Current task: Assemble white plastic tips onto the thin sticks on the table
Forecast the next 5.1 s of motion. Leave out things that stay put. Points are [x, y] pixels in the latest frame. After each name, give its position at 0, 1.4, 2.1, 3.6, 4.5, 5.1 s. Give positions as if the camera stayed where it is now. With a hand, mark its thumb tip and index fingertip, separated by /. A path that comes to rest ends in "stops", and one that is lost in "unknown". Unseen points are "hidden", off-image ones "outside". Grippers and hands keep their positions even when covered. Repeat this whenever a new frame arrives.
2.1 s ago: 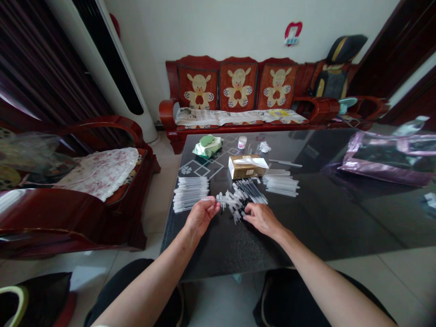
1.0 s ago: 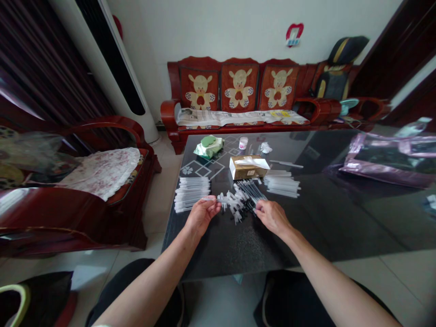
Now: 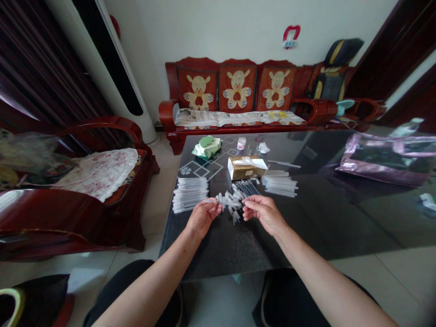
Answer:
translucent white pen barrel: [213, 203] [217, 200] [218, 201] [219, 203] [225, 203] [226, 203]
right hand: [246, 202]/[245, 203] [242, 203]/[242, 204] [241, 202]/[242, 206] [242, 202]/[241, 212] [239, 208]/[239, 209] [242, 207]/[241, 207]

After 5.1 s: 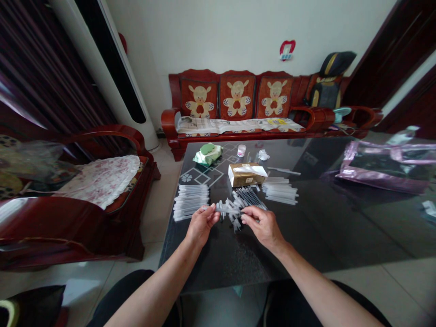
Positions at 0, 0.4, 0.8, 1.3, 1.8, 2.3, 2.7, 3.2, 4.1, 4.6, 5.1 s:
translucent white pen barrel: [226, 211] [227, 211] [227, 211] [227, 211] [225, 210] [229, 213] [225, 211] [223, 212] [247, 198] [245, 196] [233, 212]
small white plastic tip: hidden hidden hidden hidden hidden hidden hidden hidden hidden [224, 212] [215, 202]
left hand: [215, 206]/[210, 210] [216, 206]/[212, 210] [216, 207]/[212, 210] [217, 207]/[214, 210] [219, 207]/[217, 208] [219, 207]/[218, 209] [218, 206]/[217, 207] [219, 206]/[217, 209] [219, 209]/[221, 205] [227, 215]/[229, 211] [214, 201]/[216, 201]
right hand: [243, 215]/[241, 215] [242, 216]/[240, 215] [242, 217]/[240, 215] [242, 216]/[240, 219] [245, 210]/[242, 221] [242, 218]/[241, 222] [242, 215]/[239, 229] [240, 219]/[240, 229] [252, 203]/[249, 207] [250, 200]/[247, 204] [244, 216]/[243, 224]

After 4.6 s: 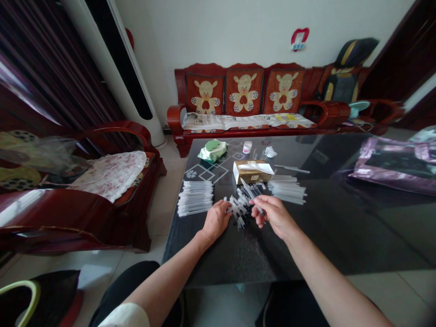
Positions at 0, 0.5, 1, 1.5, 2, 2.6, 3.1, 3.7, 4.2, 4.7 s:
translucent white pen barrel: [250, 193] [237, 210] [235, 210] [228, 212] [226, 212] [226, 212] [202, 191] [197, 188] hidden hidden
small white plastic tip: [228, 209] [219, 199] [222, 203] [220, 204] [218, 205] [219, 204] hidden hidden hidden hidden
left hand: [231, 212]/[233, 209] [218, 198]/[220, 198] [222, 201]/[224, 202] [220, 199]/[223, 202] [218, 200]/[222, 204] [218, 200]/[224, 205] [193, 185]/[191, 187] [185, 187]/[187, 187] [191, 186]/[192, 183] [213, 200]/[217, 197]
right hand: [255, 198]/[252, 203] [249, 215]/[247, 222] [244, 217]/[243, 223] [236, 221]/[236, 224] [233, 222]/[233, 226] [234, 218]/[229, 226] [242, 213]/[244, 225] [245, 216]/[242, 221] [264, 205]/[259, 207] [289, 203]/[289, 201]

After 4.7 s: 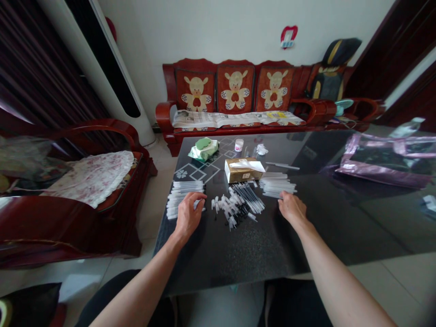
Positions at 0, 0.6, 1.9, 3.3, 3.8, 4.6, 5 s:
translucent white pen barrel: hidden hidden [219, 217] [215, 212] [214, 209] stops
left hand: [203, 201]/[207, 198] [207, 202]/[210, 198] [219, 205]/[219, 211] [216, 202]/[215, 208] [212, 200]/[214, 204] [210, 199]/[211, 204] [209, 199]/[210, 203]
right hand: [280, 200]/[280, 198] [276, 203]/[276, 205] [272, 200]/[275, 200] [242, 216]/[241, 216] [236, 216]/[236, 215] [269, 206]/[268, 209] [267, 208]/[265, 210]

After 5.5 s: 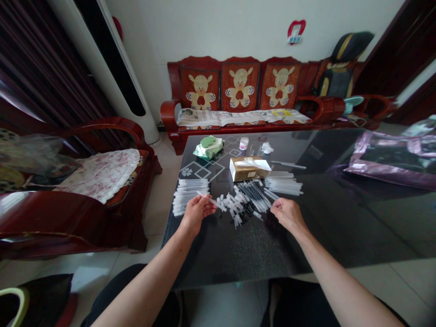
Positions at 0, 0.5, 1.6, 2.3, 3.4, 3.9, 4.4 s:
translucent white pen barrel: [213, 202] [207, 198] [231, 216] [226, 210] [224, 206] [220, 202] [220, 203]
thin pen refill stick: [265, 203] [249, 222] [243, 225] [245, 213] [238, 213] [236, 209] [235, 209]
left hand: [210, 195]/[211, 198] [202, 193]/[203, 194] [226, 206]/[228, 210] [219, 205]/[223, 204] [219, 203]/[220, 203] [219, 200]/[218, 201] [219, 199]/[218, 200]
right hand: [272, 209]/[272, 210] [257, 229]/[260, 230] [245, 228]/[247, 228] [251, 215]/[249, 213] [241, 217]/[241, 214] [239, 213]/[240, 211] [240, 211]/[241, 210]

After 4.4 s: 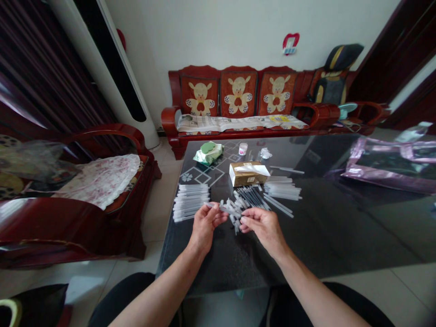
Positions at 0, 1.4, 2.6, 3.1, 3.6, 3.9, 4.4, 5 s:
right hand: [241, 217]/[241, 215] [243, 214]/[241, 221] [244, 213]/[241, 224] [241, 218]/[240, 224] [242, 220]/[239, 223] [242, 220]/[239, 222] [242, 218]/[240, 222] [245, 213]/[242, 226]

